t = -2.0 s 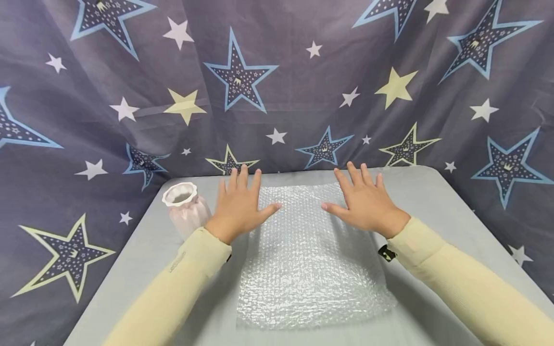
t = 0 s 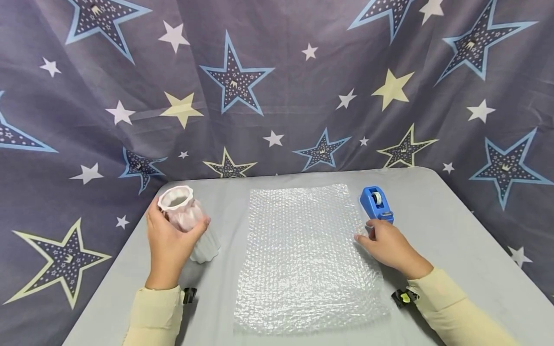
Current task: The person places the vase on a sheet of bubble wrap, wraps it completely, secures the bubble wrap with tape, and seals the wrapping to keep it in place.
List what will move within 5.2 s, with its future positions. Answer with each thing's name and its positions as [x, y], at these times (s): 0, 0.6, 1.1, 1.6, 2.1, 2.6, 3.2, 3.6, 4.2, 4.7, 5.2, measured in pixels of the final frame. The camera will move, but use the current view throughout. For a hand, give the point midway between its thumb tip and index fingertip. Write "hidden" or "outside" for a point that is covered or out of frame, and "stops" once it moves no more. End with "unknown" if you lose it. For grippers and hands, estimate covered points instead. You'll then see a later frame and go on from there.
pale pink ribbed vase: [190, 224] [191, 224] [191, 224] [193, 222] [203, 219] [228, 220] [256, 227] [273, 236] [289, 250] [297, 262] [307, 274]
left hand: [180, 208] [184, 217] [186, 219] [189, 217] [199, 215] [225, 218] [249, 228] [265, 235] [287, 248] [300, 260] [312, 272]

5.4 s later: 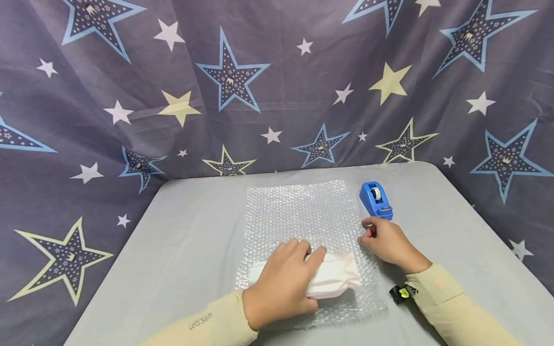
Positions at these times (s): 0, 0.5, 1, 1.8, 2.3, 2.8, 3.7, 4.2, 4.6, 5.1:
pale pink ribbed vase: [306, 275] [308, 284] [310, 288] [310, 288] [310, 288] [308, 285] [308, 285] [307, 285] stops
left hand: [311, 273] [314, 280] [315, 284] [316, 282] [303, 294] [288, 285] [287, 282] stops
right hand: [353, 230] [354, 230] [354, 230] [353, 230] [353, 230] [341, 231] [316, 295] [314, 285] stops

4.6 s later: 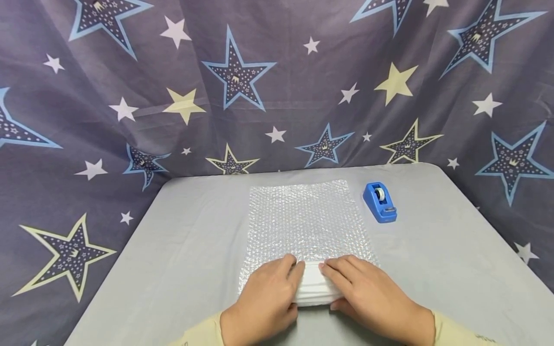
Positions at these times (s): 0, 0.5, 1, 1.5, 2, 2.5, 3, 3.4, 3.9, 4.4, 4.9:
pale pink ribbed vase: [312, 283] [311, 281] [310, 278] [310, 275] [309, 272] [309, 270] [309, 269] [308, 268] [309, 267] [309, 265] [309, 262]
left hand: [289, 279] [287, 281] [288, 278] [287, 276] [287, 271] [285, 269] [285, 267] [286, 267] [285, 267] [283, 263] [282, 260]
right hand: [318, 283] [317, 281] [316, 277] [316, 274] [316, 269] [315, 266] [314, 266] [314, 266] [315, 263] [315, 260] [322, 259]

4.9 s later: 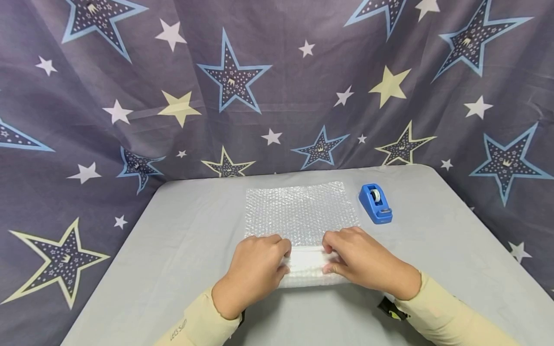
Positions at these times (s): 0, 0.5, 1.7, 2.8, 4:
pale pink ribbed vase: [306, 264] [306, 263] [305, 260] [306, 257] [305, 251]
right hand: [319, 261] [319, 262] [318, 258] [316, 249] [317, 245]

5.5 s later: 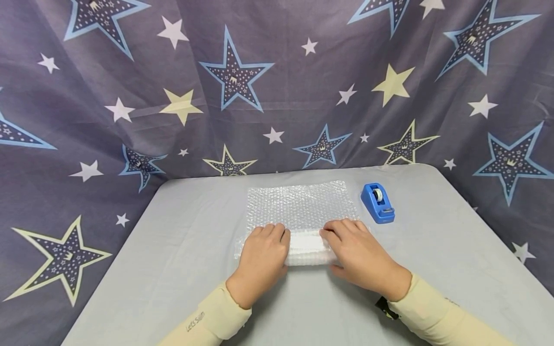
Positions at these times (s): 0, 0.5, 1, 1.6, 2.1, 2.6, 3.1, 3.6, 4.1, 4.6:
pale pink ribbed vase: [306, 247] [306, 246] [306, 245] [306, 246] [307, 252] [309, 261] [311, 272] [311, 271] stops
clear bubble wrap sheet: [303, 227] [303, 226] [303, 226] [303, 227] [305, 232] [307, 239] [307, 248] stops
left hand: [275, 244] [274, 241] [273, 239] [270, 246] [272, 254] [273, 263] [275, 273] stops
right hand: [318, 249] [318, 247] [319, 243] [320, 245] [324, 251] [328, 261] [333, 269] [332, 268] [330, 267] [327, 262]

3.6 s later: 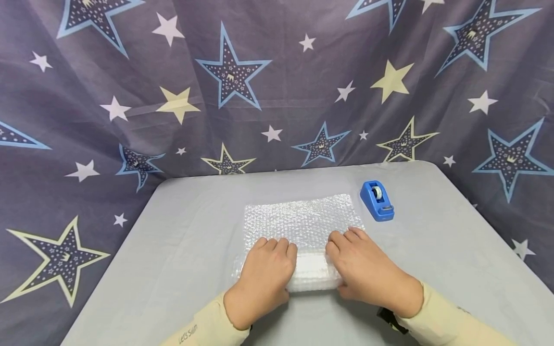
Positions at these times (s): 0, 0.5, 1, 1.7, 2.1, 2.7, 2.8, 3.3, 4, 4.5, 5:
pale pink ribbed vase: [310, 270] [309, 268] [308, 266] [308, 264] [308, 263] [308, 262] [308, 262] [308, 261] [306, 258] stops
left hand: [275, 271] [274, 268] [275, 269] [275, 267] [274, 264] [274, 264] [274, 264] [273, 262] [272, 259] stops
right hand: [331, 267] [329, 266] [326, 261] [327, 261] [326, 260] [325, 257] [325, 257] [325, 256] [323, 255] stops

